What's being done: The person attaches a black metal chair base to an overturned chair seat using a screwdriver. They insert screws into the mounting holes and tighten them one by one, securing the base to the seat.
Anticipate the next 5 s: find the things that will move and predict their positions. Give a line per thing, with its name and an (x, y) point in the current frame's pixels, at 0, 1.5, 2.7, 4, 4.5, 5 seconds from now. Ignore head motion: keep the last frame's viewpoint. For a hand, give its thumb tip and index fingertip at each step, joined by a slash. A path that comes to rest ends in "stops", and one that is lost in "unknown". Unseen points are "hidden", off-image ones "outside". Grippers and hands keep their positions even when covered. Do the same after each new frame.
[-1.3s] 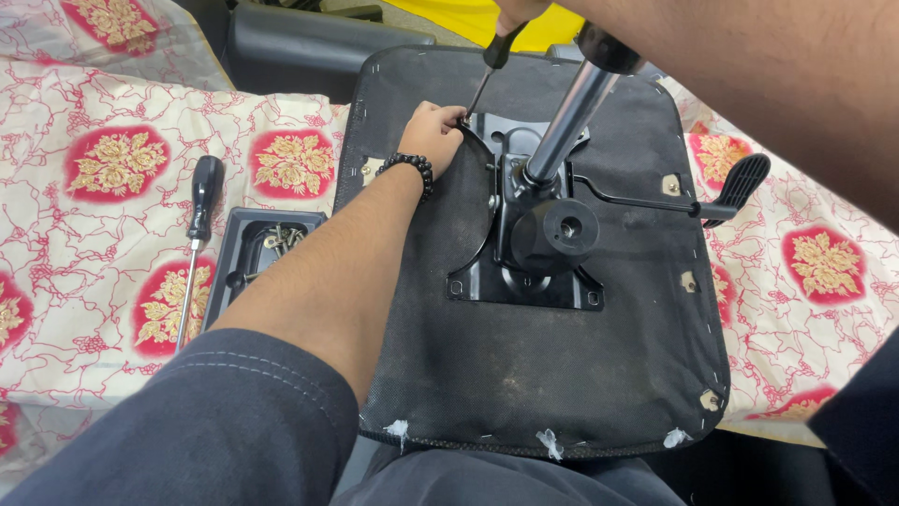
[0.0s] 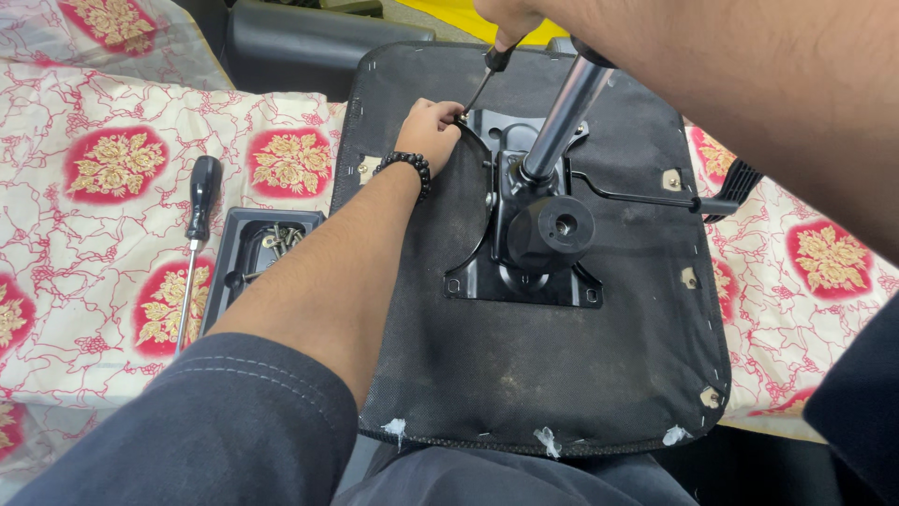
black-handled screwdriver: (493, 65) hidden (477, 42) (473, 34) hidden hidden
left hand: (453, 129)/(462, 109) (451, 130)/(460, 104) (480, 89)/(472, 90) (479, 86)/(468, 90) (485, 87)/(479, 86) (488, 85)/(477, 87)

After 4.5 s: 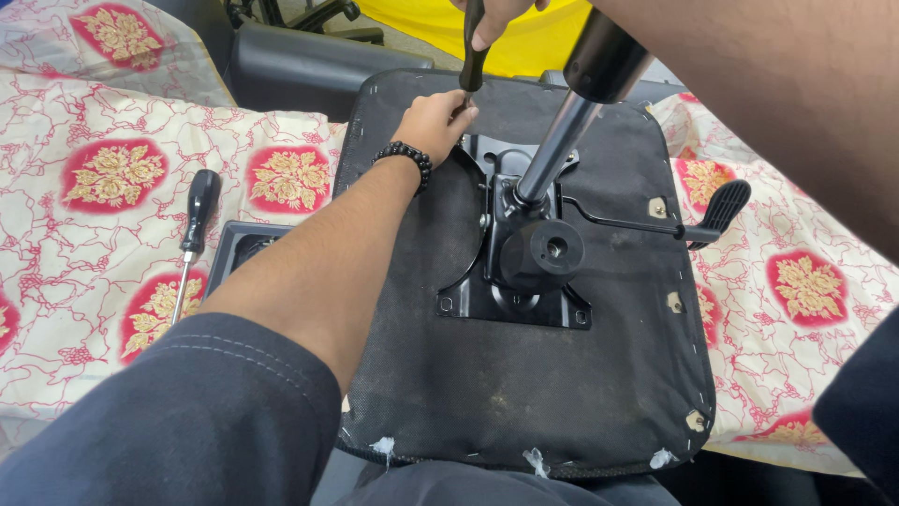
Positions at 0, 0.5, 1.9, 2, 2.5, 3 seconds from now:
left hand: (476, 113)/(471, 111) (478, 111)/(469, 113) (475, 118)/(465, 119) (477, 119)/(466, 118) (470, 130)/(464, 128) (455, 137)/(459, 134)

